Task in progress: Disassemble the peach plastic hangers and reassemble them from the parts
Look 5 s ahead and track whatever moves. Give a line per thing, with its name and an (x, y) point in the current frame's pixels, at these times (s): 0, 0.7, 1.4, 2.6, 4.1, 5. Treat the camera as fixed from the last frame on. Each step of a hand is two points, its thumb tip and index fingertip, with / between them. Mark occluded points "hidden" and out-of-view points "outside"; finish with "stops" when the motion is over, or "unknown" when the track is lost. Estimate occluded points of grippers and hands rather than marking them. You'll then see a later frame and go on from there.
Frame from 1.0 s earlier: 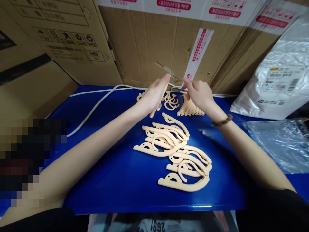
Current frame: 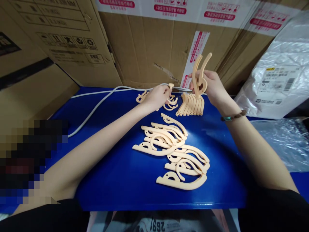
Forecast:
peach plastic hanger: (199, 76) (177, 76) (186, 90) (194, 99) (200, 104) hidden
peach hanger end piece: hidden (166, 86) (147, 91) hidden hidden hidden
left hand: (171, 89)/(170, 96) (173, 72)/(174, 82) (149, 88)/(149, 86) (148, 149)/(175, 129) (180, 116)/(187, 105) (174, 113)/(180, 98)
right hand: (193, 72)/(189, 79) (188, 79)/(185, 80) (196, 91)/(189, 88) (194, 106)/(190, 105) (199, 107)/(199, 101) (176, 123)/(178, 121)

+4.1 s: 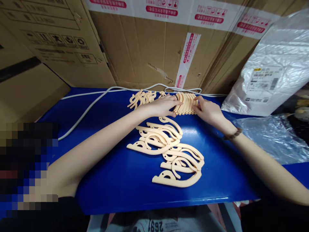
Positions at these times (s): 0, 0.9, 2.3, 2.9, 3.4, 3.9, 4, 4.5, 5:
peach plastic hanger: (153, 142) (153, 142) (183, 105) (192, 117) (219, 112) (168, 75) (168, 80) (169, 92) (162, 99)
peach hanger end piece: hidden hidden (160, 102) (172, 109) (140, 97) hidden hidden hidden hidden
peach hanger inner arm: hidden hidden hidden hidden hidden hidden hidden (179, 89) (189, 95)
left hand: (175, 115)/(182, 104) (168, 112)/(174, 97) (171, 81)/(170, 91) (177, 93)/(174, 98) (148, 89)/(143, 85) (171, 87)/(172, 84) (172, 91)/(175, 84) (168, 106)/(169, 101) (173, 88)/(172, 98)
right hand: (193, 106)/(193, 100) (171, 122)/(173, 119) (179, 85)/(179, 87) (182, 93)/(178, 94) (206, 60)/(196, 69) (196, 77)/(202, 73) (188, 83)/(189, 81) (182, 88)/(181, 95) (189, 95)/(189, 95)

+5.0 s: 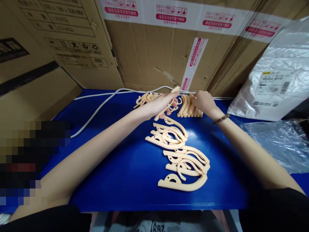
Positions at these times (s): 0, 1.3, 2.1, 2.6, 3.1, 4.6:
peach plastic hanger: (168, 102) (187, 95) (202, 87) (181, 87) (189, 92) (197, 106)
peach hanger hook: hidden (179, 85) (173, 96) hidden hidden hidden
peach hanger end piece: hidden hidden hidden (174, 101) (184, 100) hidden
left hand: (180, 91)/(178, 101) (175, 87)/(172, 89) (175, 96)/(170, 102) (175, 86)/(176, 91) (183, 94)/(183, 97) (165, 122)/(170, 117)
right hand: (194, 98)/(195, 98) (185, 91)/(184, 97) (197, 78)/(198, 78) (195, 87)/(192, 86) (192, 90)/(188, 99) (197, 109)/(193, 108)

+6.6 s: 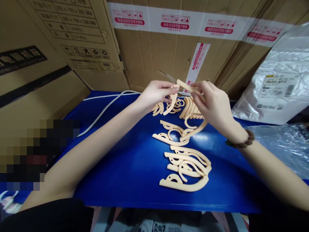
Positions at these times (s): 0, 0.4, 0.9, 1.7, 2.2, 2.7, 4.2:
peach plastic hanger: (191, 113) (220, 121) (220, 113) (177, 98) (170, 103) (170, 107) (198, 87)
peach hanger end piece: (171, 102) (176, 95) (155, 106) hidden hidden hidden hidden
peach hanger inner arm: hidden hidden hidden (188, 94) (201, 99) (202, 106) hidden
left hand: (181, 89)/(182, 91) (181, 87)/(177, 95) (168, 90)/(165, 90) (178, 110)/(187, 103) (178, 104)/(179, 103) (182, 92)/(178, 102) (182, 88)/(182, 101)
right hand: (192, 93)/(190, 90) (193, 86)/(191, 93) (214, 74)/(209, 75) (189, 95)/(187, 99) (202, 99)/(201, 104) (201, 99)/(200, 100) (217, 74)/(217, 72)

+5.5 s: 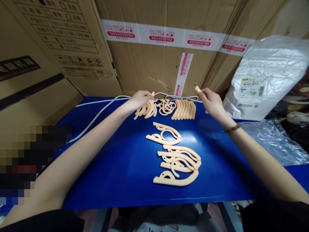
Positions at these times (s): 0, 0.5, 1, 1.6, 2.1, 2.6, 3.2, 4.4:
peach plastic hanger: (199, 91) (193, 109) (191, 109) hidden hidden hidden hidden hidden
peach plastic hanger: (165, 135) (165, 135) (165, 134) (170, 107) (199, 115) (179, 95) (166, 93) (169, 107)
peach hanger end piece: hidden hidden hidden (166, 97) (166, 94) (149, 109) hidden hidden
peach hanger inner arm: hidden hidden hidden hidden hidden hidden (176, 89) (191, 91)
left hand: (152, 96)/(153, 101) (156, 111)/(157, 105) (153, 141)/(160, 126) (165, 90)/(164, 96) (167, 90)/(164, 96) (162, 87)/(165, 95) (169, 103)/(175, 97) (173, 114)/(177, 109)
right hand: (199, 92)/(197, 96) (194, 112)/(190, 111) (189, 113)/(185, 111) (173, 95)/(172, 93) (184, 83)/(180, 90) (209, 67)/(209, 66) (179, 91)/(179, 92) (191, 92)/(190, 96)

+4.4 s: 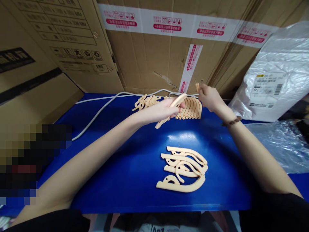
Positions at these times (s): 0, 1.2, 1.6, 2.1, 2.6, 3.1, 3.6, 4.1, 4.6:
peach plastic hanger: (174, 106) (179, 88) (191, 97) (205, 87) (193, 84) (175, 94) (190, 85) (189, 104) (188, 104)
peach hanger hook: hidden (167, 92) (171, 85) (169, 102) hidden hidden hidden hidden hidden
peach hanger end piece: hidden hidden hidden hidden hidden (169, 104) (153, 98) (151, 106) (151, 106)
left hand: (179, 114)/(183, 108) (171, 84)/(171, 92) (168, 88)/(170, 95) (169, 94)/(168, 103) (174, 82)/(176, 98) (176, 90)/(179, 99) (156, 94)/(156, 98) (177, 151)/(176, 138) (173, 157)/(174, 151)
right hand: (198, 90)/(196, 94) (183, 87)/(182, 86) (185, 89)/(183, 93) (196, 76)/(191, 82) (206, 71)/(212, 69) (185, 95)/(181, 96) (192, 86)/(188, 88) (186, 109)/(183, 108) (186, 108)/(181, 108)

